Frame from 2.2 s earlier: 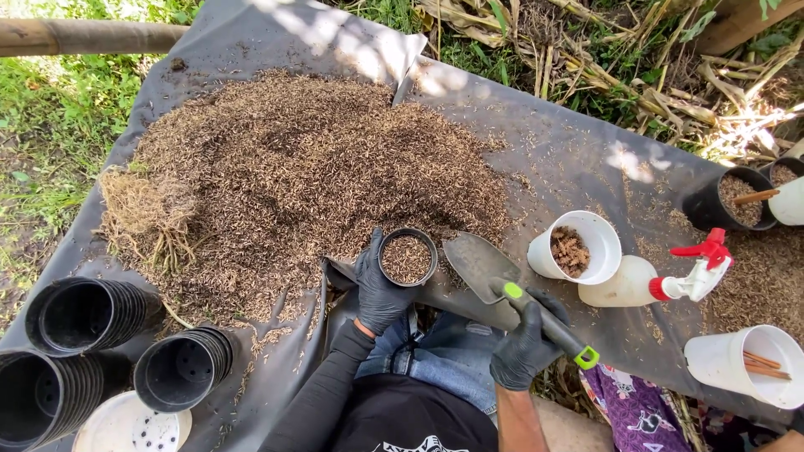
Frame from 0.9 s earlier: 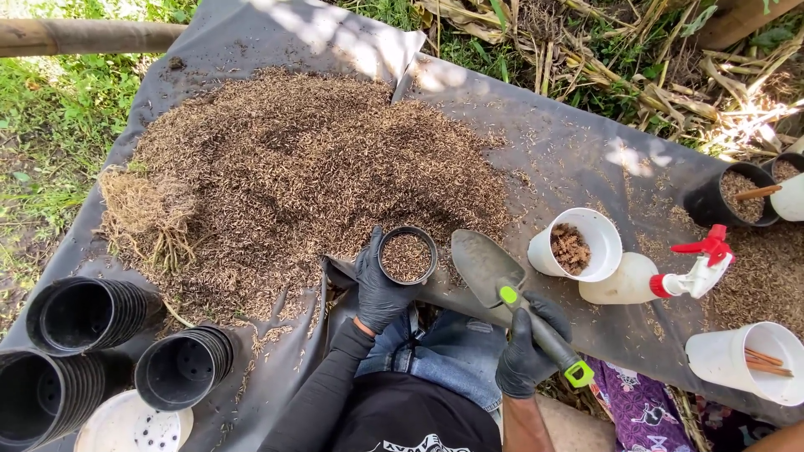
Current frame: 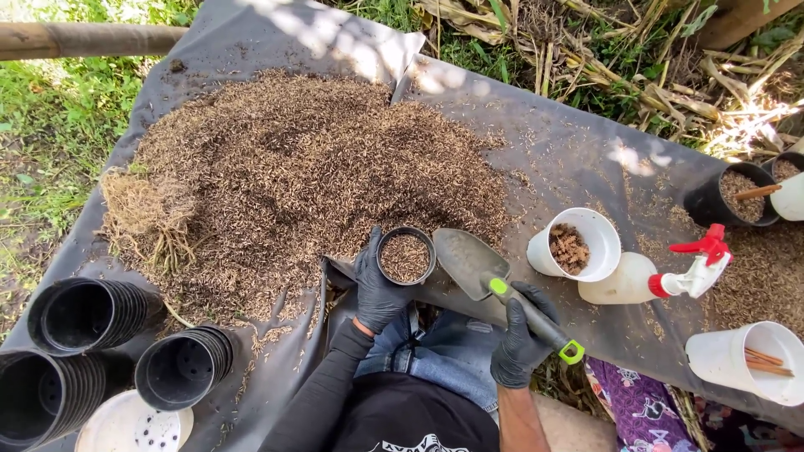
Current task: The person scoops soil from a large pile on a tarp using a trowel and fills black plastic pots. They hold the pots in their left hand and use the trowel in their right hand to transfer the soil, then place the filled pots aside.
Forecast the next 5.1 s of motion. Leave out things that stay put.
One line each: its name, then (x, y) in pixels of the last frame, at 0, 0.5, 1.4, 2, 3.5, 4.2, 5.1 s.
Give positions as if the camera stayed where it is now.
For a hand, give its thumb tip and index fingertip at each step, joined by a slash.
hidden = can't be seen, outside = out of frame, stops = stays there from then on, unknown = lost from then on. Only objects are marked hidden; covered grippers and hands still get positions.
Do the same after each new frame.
garden trowel with green and grey handle: (495, 284) (512, 292) (509, 289) (490, 297) (493, 282) stops
left hand: (426, 282)/(376, 230) (423, 281)/(377, 231) (428, 285)/(374, 232) (424, 281)/(377, 231) (422, 281)/(399, 231) (416, 295)/(386, 226) (404, 289)/(377, 230)
right hand: (512, 296)/(522, 287) (534, 303)/(546, 298) (541, 305)/(551, 301) (517, 311)/(531, 309) (514, 292)/(525, 287) (507, 286)/(523, 288) (513, 291)/(525, 284)

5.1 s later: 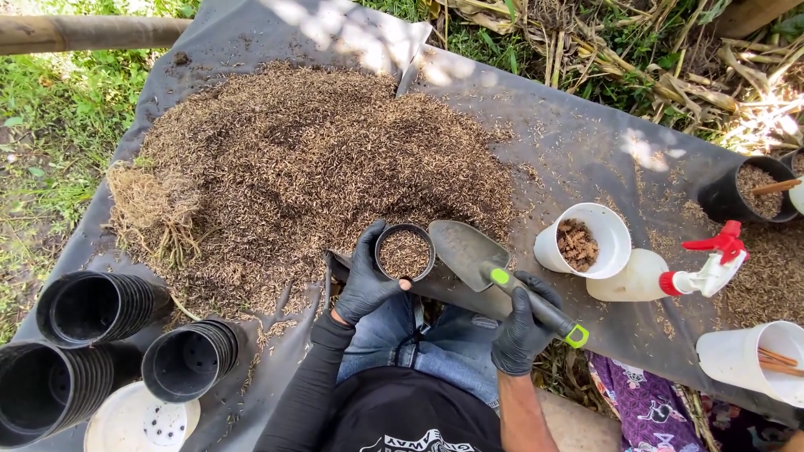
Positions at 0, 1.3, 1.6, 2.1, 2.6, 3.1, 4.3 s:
small black plastic pot: (404, 254) (403, 253) (404, 253) (403, 254) (403, 254) (402, 255) (578, 28)
left hand: (409, 284)/(381, 224) (414, 288)/(384, 222) (418, 294)/(383, 223) (422, 289)/(386, 227) (422, 289)/(386, 221) (419, 285)/(388, 224) (567, 84)/outside
right hand: (520, 287)/(532, 280) (515, 277)/(533, 270) (509, 284)/(507, 277) (482, 280)/(498, 255) (483, 270)/(493, 250) (484, 271)/(493, 251) (641, 28)/outside

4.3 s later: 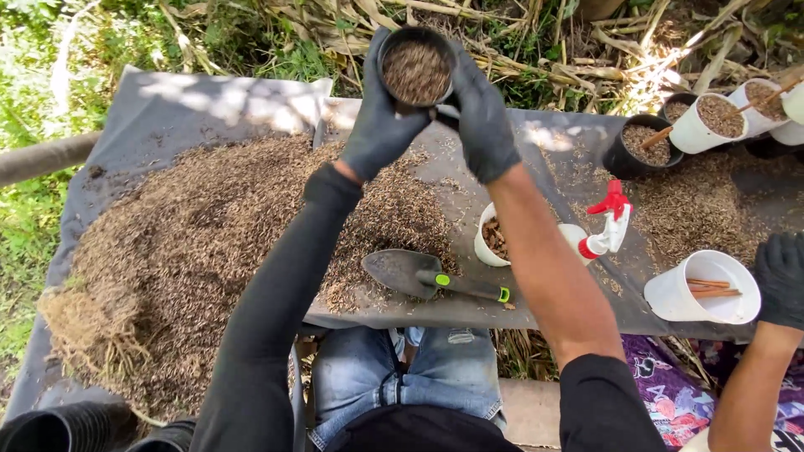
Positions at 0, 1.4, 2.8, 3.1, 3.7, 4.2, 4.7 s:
garden trowel with green and grey handle: (435, 279) (435, 279) (427, 276) (446, 278) (379, 287) (385, 229) (410, 270)
small black plastic pot: (416, 69) (437, 111) stops
left hand: (434, 111)/(383, 31) (439, 134)/(427, 95) (252, 231)/(227, 206) (273, 346)/(267, 328) (293, 375)/(284, 358) (282, 381)/(273, 363) (191, 439)/(128, 438)
right hand: (459, 59)/(444, 38) (458, 103)/(450, 90) (418, 258)/(411, 240) (452, 290)/(448, 268) (376, 293)/(363, 279) (382, 239)/(369, 218) (410, 279)/(396, 269)

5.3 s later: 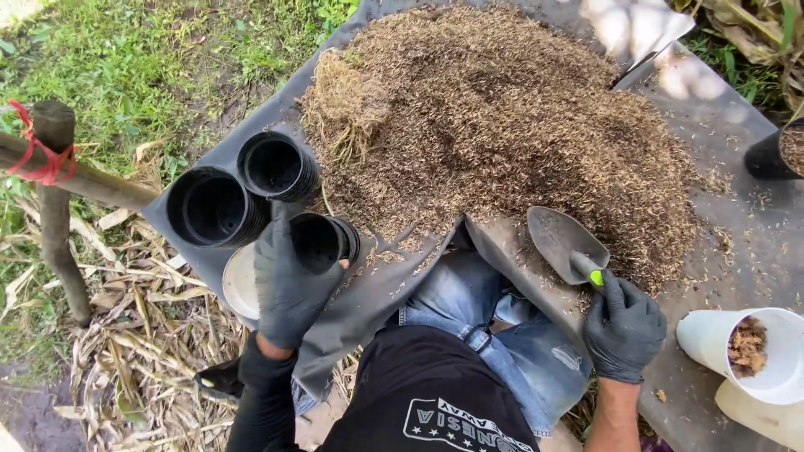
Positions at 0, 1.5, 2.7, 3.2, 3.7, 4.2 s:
garden trowel with green and grey handle: (589, 271) (647, 377) (647, 278) (604, 329) (591, 301) (600, 303)
small black plastic pot: (314, 244) (511, 237) (470, 239) (495, 229) (507, 236) (501, 238)
left hand: (344, 265)/(278, 202) (527, 275)/(500, 191) (489, 272)/(447, 202) (513, 262)/(473, 189) (525, 272)/(494, 194) (519, 273)/(488, 195)
right hand: (603, 288)/(608, 268) (660, 388)/(665, 370) (666, 294)/(667, 271) (602, 342)/(612, 317) (630, 324)/(625, 308) (655, 339)/(670, 335)

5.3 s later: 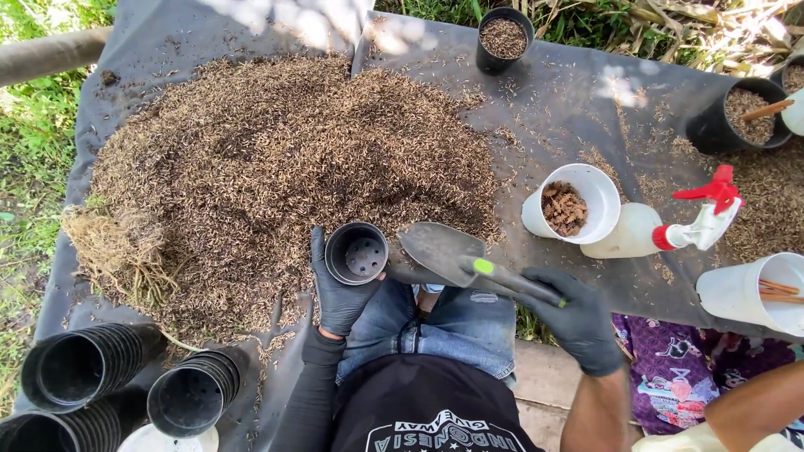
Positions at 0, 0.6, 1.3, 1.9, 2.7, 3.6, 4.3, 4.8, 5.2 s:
garden trowel with green and grey handle: (476, 265) (431, 239) (432, 236) (479, 247) (417, 270) (549, 282) (508, 252) (523, 267) (482, 270)
small black plastic pot: (357, 254) (350, 258) (357, 257) (385, 243) stops
left hand: (385, 278)/(316, 231) (379, 283)/(303, 232) (383, 285)/(311, 231) (404, 262)/(349, 220) (405, 264)/(346, 215) (371, 257)/(349, 217) (370, 255)/(357, 218) (370, 256)/(356, 218) (369, 257)/(350, 218)
right hand: (514, 301)/(523, 275) (451, 264)/(462, 245) (439, 230)/(450, 225) (499, 248)/(508, 234) (404, 277)/(415, 268) (561, 287)/(566, 278) (504, 239)/(523, 232) (523, 265)/(532, 257) (477, 275)/(473, 259)

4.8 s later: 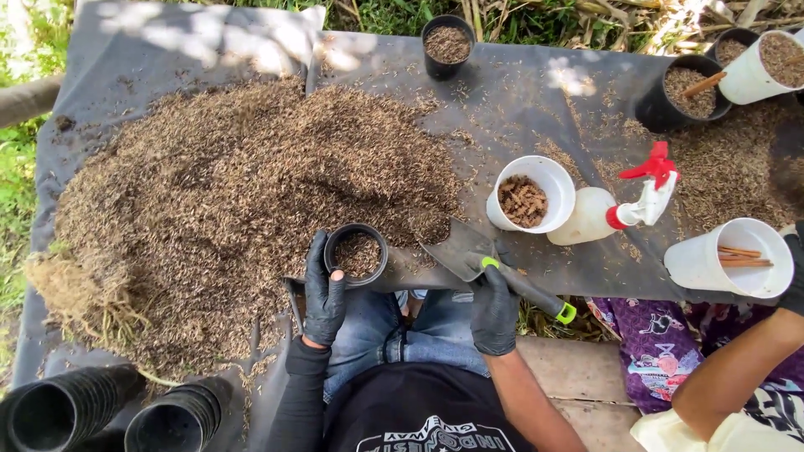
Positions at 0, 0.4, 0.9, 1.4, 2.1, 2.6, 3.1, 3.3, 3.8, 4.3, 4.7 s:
garden trowel with green and grey handle: (487, 264) (443, 272) (418, 279) (397, 279) (500, 277) (481, 268) (452, 281) (464, 257) (442, 244) stops
right hand: (488, 262)/(497, 253) (439, 277)/(434, 262) (408, 286)/(413, 264) (384, 286)/(384, 254) (500, 274)/(511, 265) (482, 267)/(492, 253) (440, 279)/(453, 255) (452, 262)/(463, 254) (439, 271)/(439, 256) (536, 209)/(529, 194) (507, 192)/(507, 188)

